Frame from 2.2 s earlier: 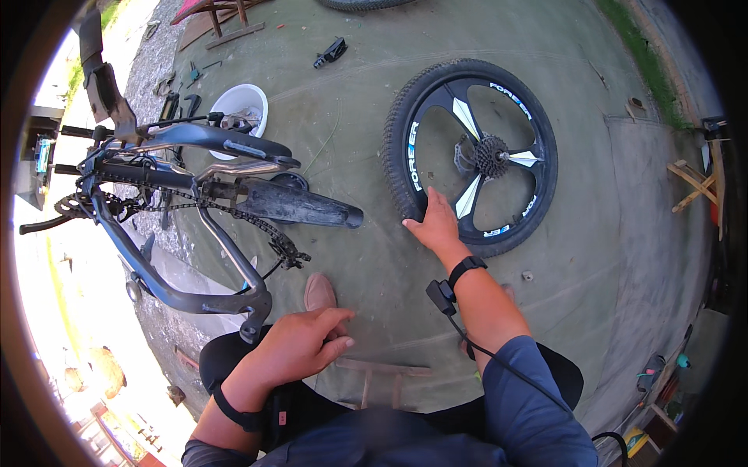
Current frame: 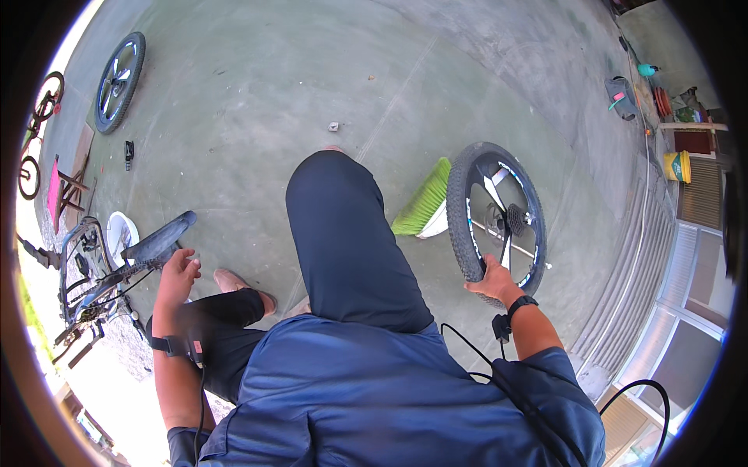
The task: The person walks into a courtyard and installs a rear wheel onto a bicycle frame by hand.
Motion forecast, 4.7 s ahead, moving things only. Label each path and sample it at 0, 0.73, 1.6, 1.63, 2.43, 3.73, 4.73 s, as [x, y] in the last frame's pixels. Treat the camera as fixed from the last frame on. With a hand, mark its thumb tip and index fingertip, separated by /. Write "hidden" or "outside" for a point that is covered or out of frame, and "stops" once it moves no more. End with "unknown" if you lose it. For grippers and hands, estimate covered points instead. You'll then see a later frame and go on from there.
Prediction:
black rear wheel with sprocket cassette: [500, 222] [474, 242] hidden hidden hidden hidden [473, 237]
blue-grey bicycle frame: [103, 286] [103, 286] [98, 289] [98, 288] [97, 273] [111, 207] [238, 43]
black rear derailleur with chain: [160, 270] [160, 270] [160, 270] [160, 270] [155, 247] [226, 194] [400, 102]
left hand: [198, 260]/[195, 251] [158, 293]/[160, 285] [109, 309]/[110, 303] [109, 306]/[109, 300] [102, 305]/[106, 295] [93, 282]/[95, 269] [152, 79]/[163, 78]
right hand: [469, 282]/[485, 259] [457, 187]/[462, 174] [86, 299]/[94, 287] [90, 296]/[99, 286] [69, 282]/[78, 275] [161, 120]/[159, 121] [476, 24]/[466, 22]

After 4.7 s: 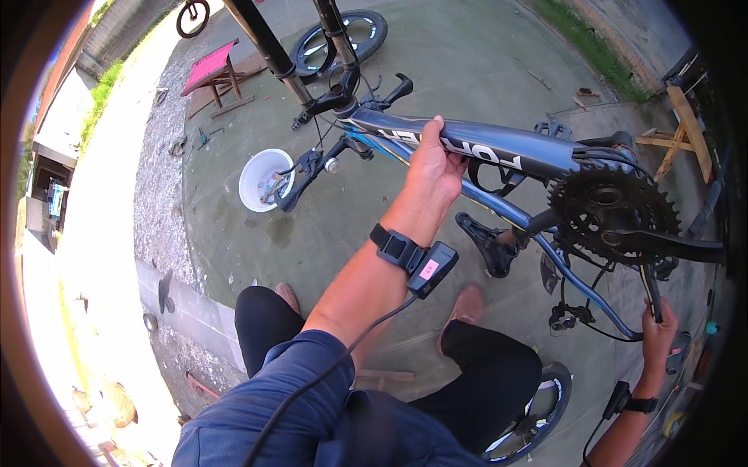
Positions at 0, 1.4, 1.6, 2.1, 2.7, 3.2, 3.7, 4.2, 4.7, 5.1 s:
black rear wheel with sprocket cassette: [533, 414] [533, 414] [533, 414] [533, 414] [517, 434] [511, 423] [513, 424] [553, 446] [593, 429] [603, 406]
blue-grey bicycle frame: [532, 181] [513, 182] [524, 188] stops
black rear derailleur with chain: [569, 315] [571, 284] [569, 296] [571, 282] stops
left hand: [438, 117]/[446, 127] [404, 130]/[414, 144] [371, 153]/[368, 164] [297, 214]/[301, 214] [304, 281]/[300, 271] [332, 300]/[321, 280] [350, 314]/[345, 298] [370, 315]/[372, 295] [392, 309]/[389, 289] [412, 308]/[406, 292]
right hand: [653, 311]/[650, 304] [647, 274]/[650, 263] [642, 270]/[651, 255] [661, 303]/[678, 282] [469, 424]/[490, 421] [460, 452]/[456, 460] [465, 451]/[460, 443] outside [602, 446]/[609, 441] [615, 429]/[629, 431]

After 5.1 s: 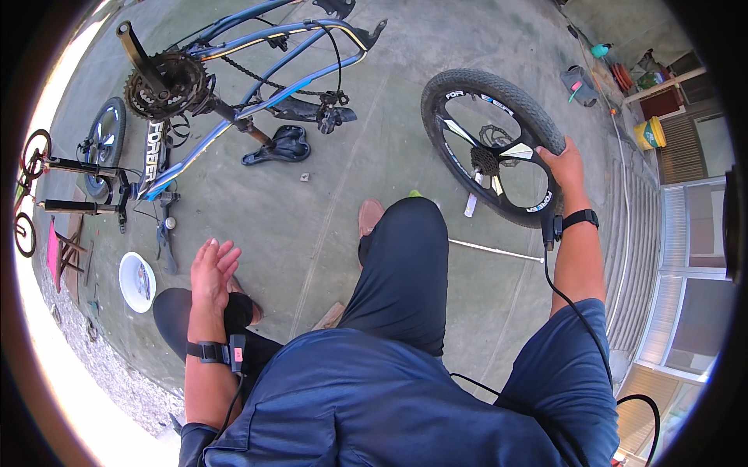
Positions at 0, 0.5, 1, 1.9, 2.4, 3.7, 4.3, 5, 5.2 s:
black rear wheel with sprocket cassette: [493, 148] [490, 145] [491, 146] [486, 147] [483, 145] [474, 141] [474, 140] [474, 131] [471, 128]
left hand: [212, 240]/[216, 239] [217, 244]/[215, 241] [215, 247]/[213, 245] [213, 251]/[211, 248] [213, 253]/[211, 249] [212, 259]/[208, 254] [213, 259]/[209, 256] [236, 266]/[234, 263] [242, 268]/[241, 270]
right hand: [539, 150]/[562, 138] [538, 146]/[552, 130] [537, 149]/[556, 128] [538, 155]/[551, 130] [535, 150]/[547, 125] [526, 139]/[534, 117] [525, 135]/[532, 112] [527, 120]/[531, 101] [525, 115]/[529, 97]

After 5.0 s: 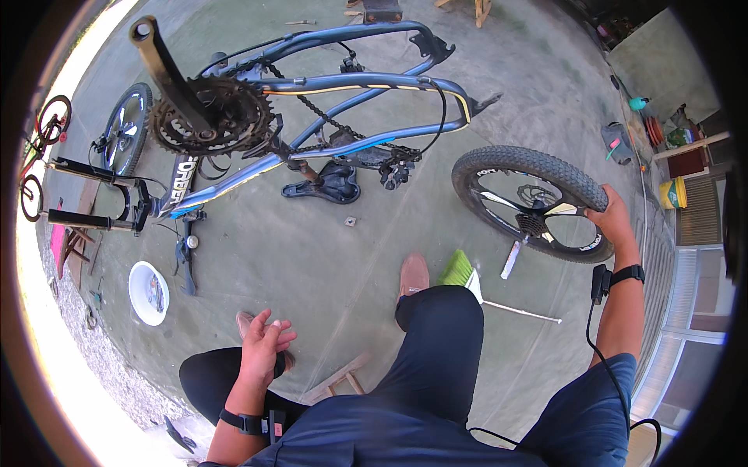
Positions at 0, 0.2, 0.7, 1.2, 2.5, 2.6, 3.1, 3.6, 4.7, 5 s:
black rear wheel with sprocket cassette: [533, 205] [531, 198] [528, 186] [600, 135] outside outside outside outside [475, 2] outside
left hand: [276, 322]/[270, 312] [280, 320]/[275, 315] [289, 322]/[281, 318] [353, 227]/[329, 237] outside outside outside outside outside/[433, 6] outside/[424, 25]
right hand: [589, 212]/[597, 192] [589, 205]/[595, 187] [581, 215]/[578, 196] [675, 167]/[666, 146] [649, 17]/outside [647, 17]/outside [619, 16]/outside [591, 31]/[565, 4] [568, 41]/[546, 19] [565, 36]/[540, 11]

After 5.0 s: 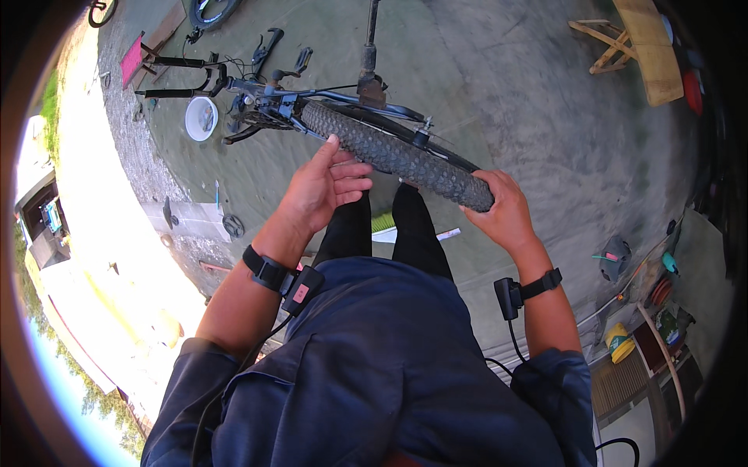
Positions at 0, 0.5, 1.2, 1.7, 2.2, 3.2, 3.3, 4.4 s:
black rear wheel with sprocket cassette: [397, 153] [394, 152] [378, 145] [382, 154] [409, 161] [544, 176] [541, 172] [523, 147]
left hand: [331, 136]/[357, 156] [315, 175]/[337, 182] [320, 207]/[330, 206] [327, 205]/[335, 205] [376, 235]/[384, 234] [398, 198]/[388, 194] [396, 193]/[384, 189] [369, 155]/[373, 151]
right hand: [470, 204]/[477, 176] [464, 206]/[472, 169] [443, 197]/[449, 154] [445, 197]/[446, 156] [494, 215]/[497, 186] [580, 220]/[586, 207] [576, 215]/[582, 203] [560, 185]/[564, 169]

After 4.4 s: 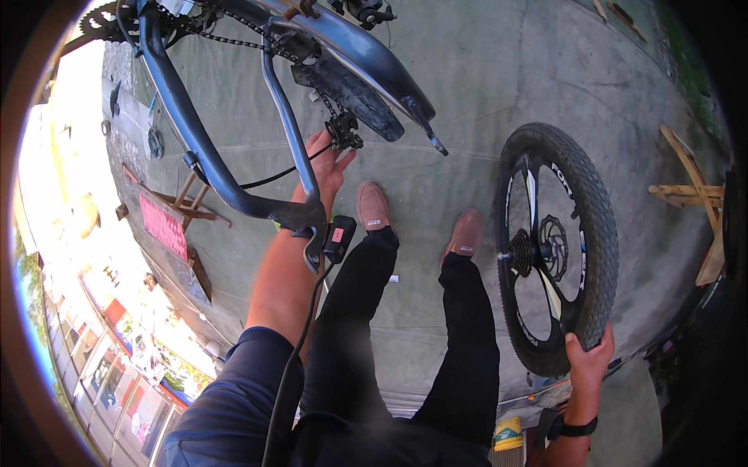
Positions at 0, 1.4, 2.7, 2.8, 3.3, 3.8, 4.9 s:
black rear wheel with sprocket cassette: [555, 249] [586, 282] [630, 439] outside hidden hidden hidden
black rear derailleur with chain: [342, 131] [388, 265] [371, 254] [382, 277] [389, 325] [379, 327] [357, 346]
left hand: [326, 131]/[334, 127] [364, 243]/[393, 232] [355, 239]/[380, 237] [362, 255]/[388, 251] [360, 298]/[402, 282] [344, 292]/[399, 278] [334, 315]/[369, 302]
right hand: [572, 337]/[589, 317] [594, 430]/[629, 388] unknown

